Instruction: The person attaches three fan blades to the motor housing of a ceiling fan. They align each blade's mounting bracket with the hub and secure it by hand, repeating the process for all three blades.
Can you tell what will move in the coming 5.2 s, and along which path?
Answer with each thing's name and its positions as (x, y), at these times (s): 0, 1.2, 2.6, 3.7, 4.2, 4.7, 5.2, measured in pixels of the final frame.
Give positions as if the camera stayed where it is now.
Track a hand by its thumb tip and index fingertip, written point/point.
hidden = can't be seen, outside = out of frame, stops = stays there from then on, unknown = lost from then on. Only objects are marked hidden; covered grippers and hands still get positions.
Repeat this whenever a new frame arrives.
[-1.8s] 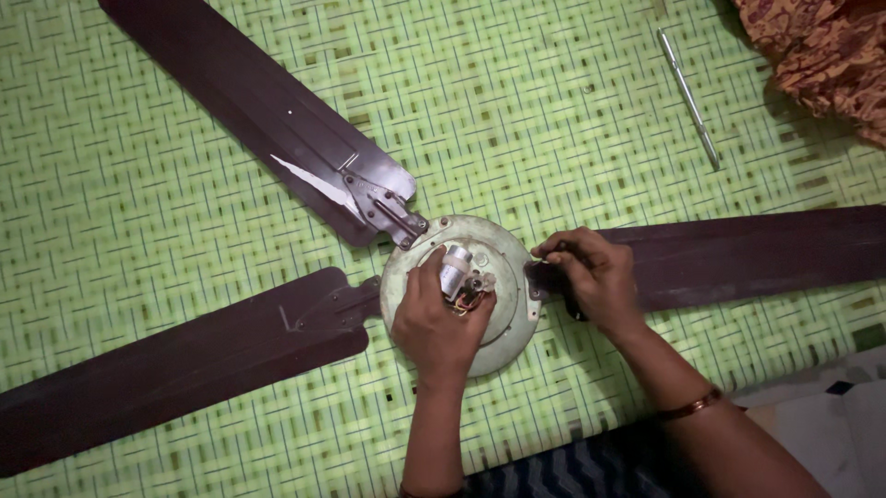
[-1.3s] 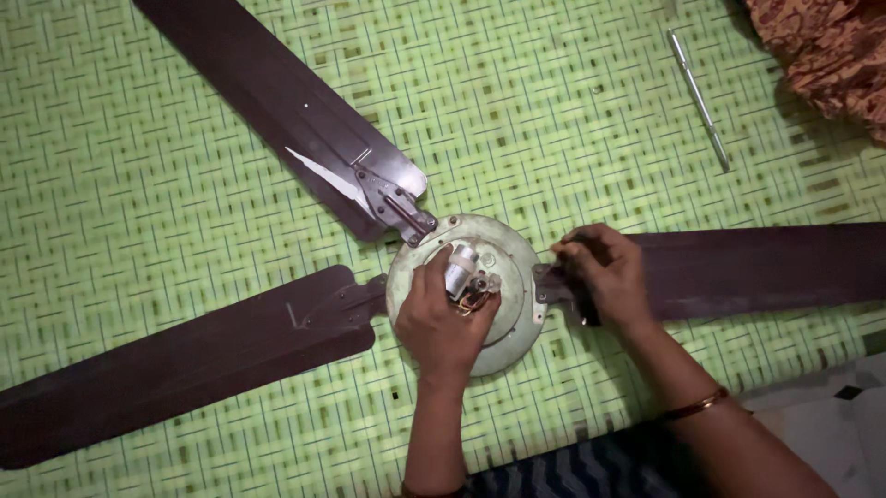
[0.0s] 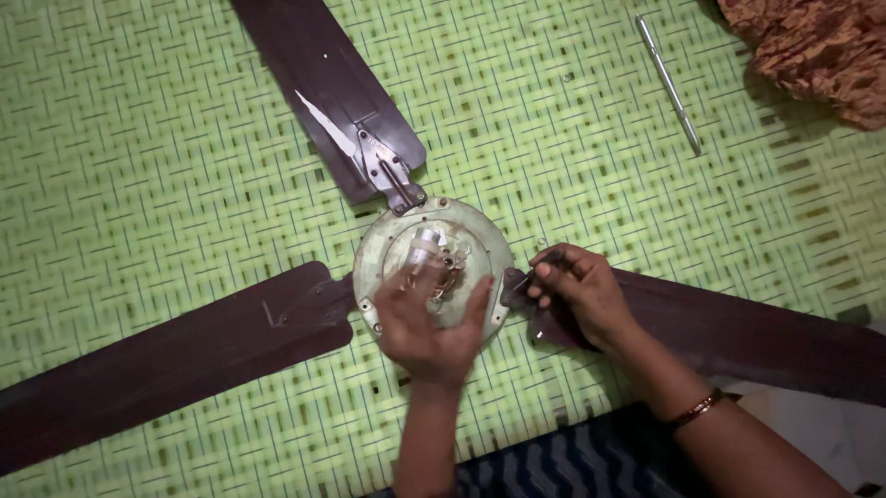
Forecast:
small black-handled screwdriver: (540, 270) (506, 271) (497, 177) (490, 223) stops
left hand: (486, 277)/(436, 260) (516, 279)/(503, 270) (503, 191)/(503, 185) (493, 225)/(495, 218) (497, 232)/(502, 222) (491, 236)/(513, 216) (492, 236)/(513, 221)
right hand: (539, 266)/(532, 264) (566, 226)/(552, 244) (520, 211)/(531, 209) (512, 190)/(524, 186) stops

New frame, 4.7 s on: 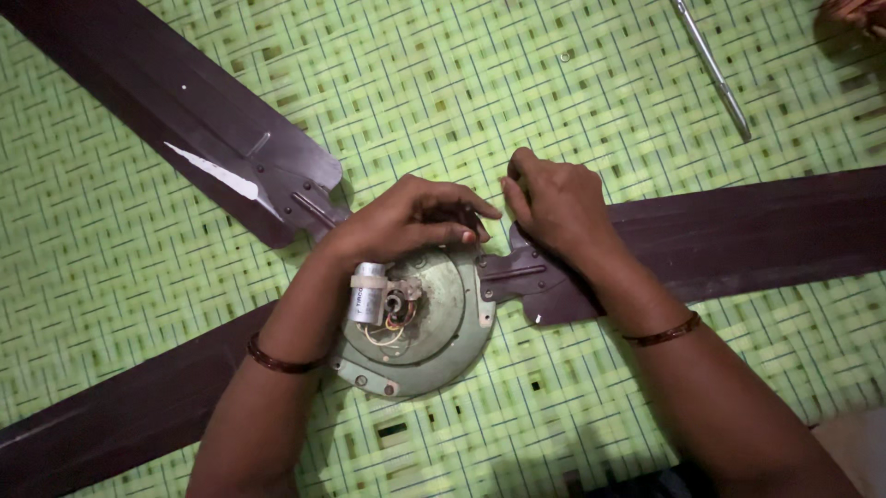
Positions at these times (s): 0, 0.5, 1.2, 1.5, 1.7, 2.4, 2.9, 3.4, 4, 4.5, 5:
small black-handled screwdriver: (471, 224) (468, 224) (452, 240) (445, 247) (450, 250) (452, 243) (453, 247) (461, 256) (470, 268) (471, 270) hidden
left hand: (469, 239)/(495, 214) (466, 239)/(491, 220) (434, 250)/(442, 245) (447, 265)/(455, 247) (453, 267)/(456, 243) (455, 256)/(458, 240) (455, 262)/(461, 243) (421, 265)/(436, 256) (449, 299)/(450, 285) (450, 298)/(450, 290) (462, 306)/(456, 295)

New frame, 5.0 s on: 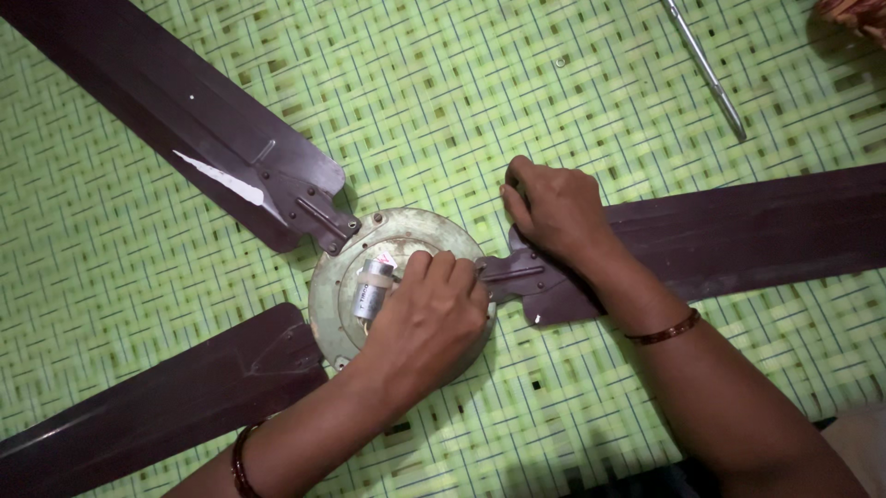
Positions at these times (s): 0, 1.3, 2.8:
left hand: (466, 309)/(460, 298) (470, 301)/(456, 288) (450, 290)/(451, 281)

